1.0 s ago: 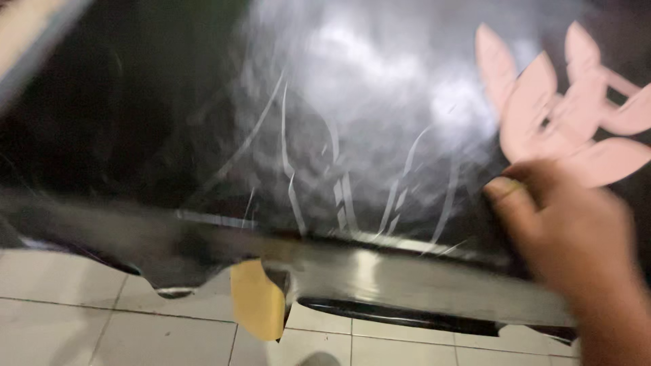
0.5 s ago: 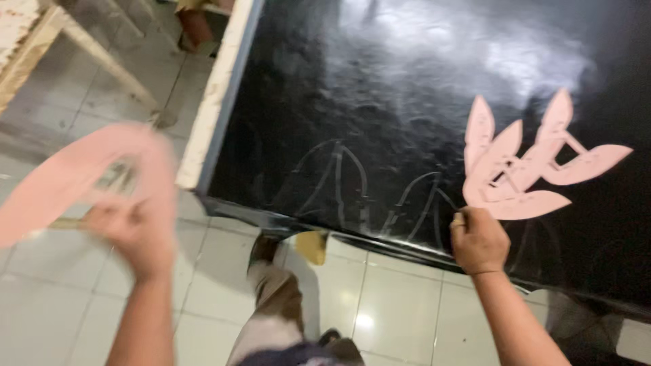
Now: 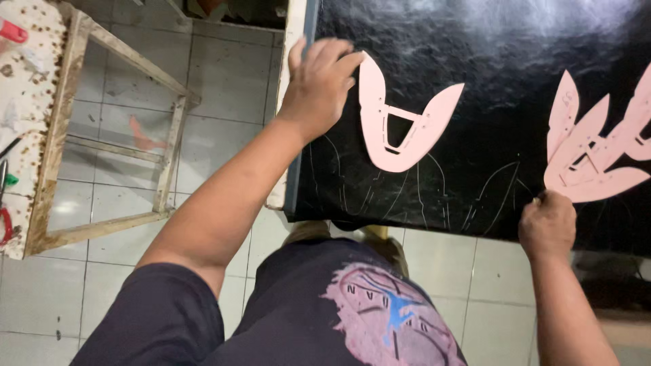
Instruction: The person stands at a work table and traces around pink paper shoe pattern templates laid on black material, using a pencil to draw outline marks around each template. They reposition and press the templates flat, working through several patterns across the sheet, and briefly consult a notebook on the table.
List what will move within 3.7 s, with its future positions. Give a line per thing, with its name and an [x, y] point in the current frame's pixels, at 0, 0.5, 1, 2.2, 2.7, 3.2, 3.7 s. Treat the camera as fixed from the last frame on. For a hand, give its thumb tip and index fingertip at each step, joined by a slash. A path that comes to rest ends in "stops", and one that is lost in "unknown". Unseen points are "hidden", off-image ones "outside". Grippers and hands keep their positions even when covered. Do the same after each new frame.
pink U-shaped shoe template marked 40: [399, 127] [394, 124] [342, 126] [370, 119] stops
thin yellow pencil: [497, 159] [463, 121] hidden [433, 110] [439, 91] [447, 92] [446, 92]
left hand: [348, 85]/[361, 60] [351, 163]/[356, 127] [352, 136]/[352, 127] [334, 114]/[330, 78] [336, 114]/[333, 78] [339, 113]/[336, 79] [339, 113]/[338, 78]
right hand: [531, 198]/[535, 202] [443, 111]/[449, 111] [405, 127]/[407, 129] [402, 104]/[413, 96] [415, 105]/[436, 52] stops

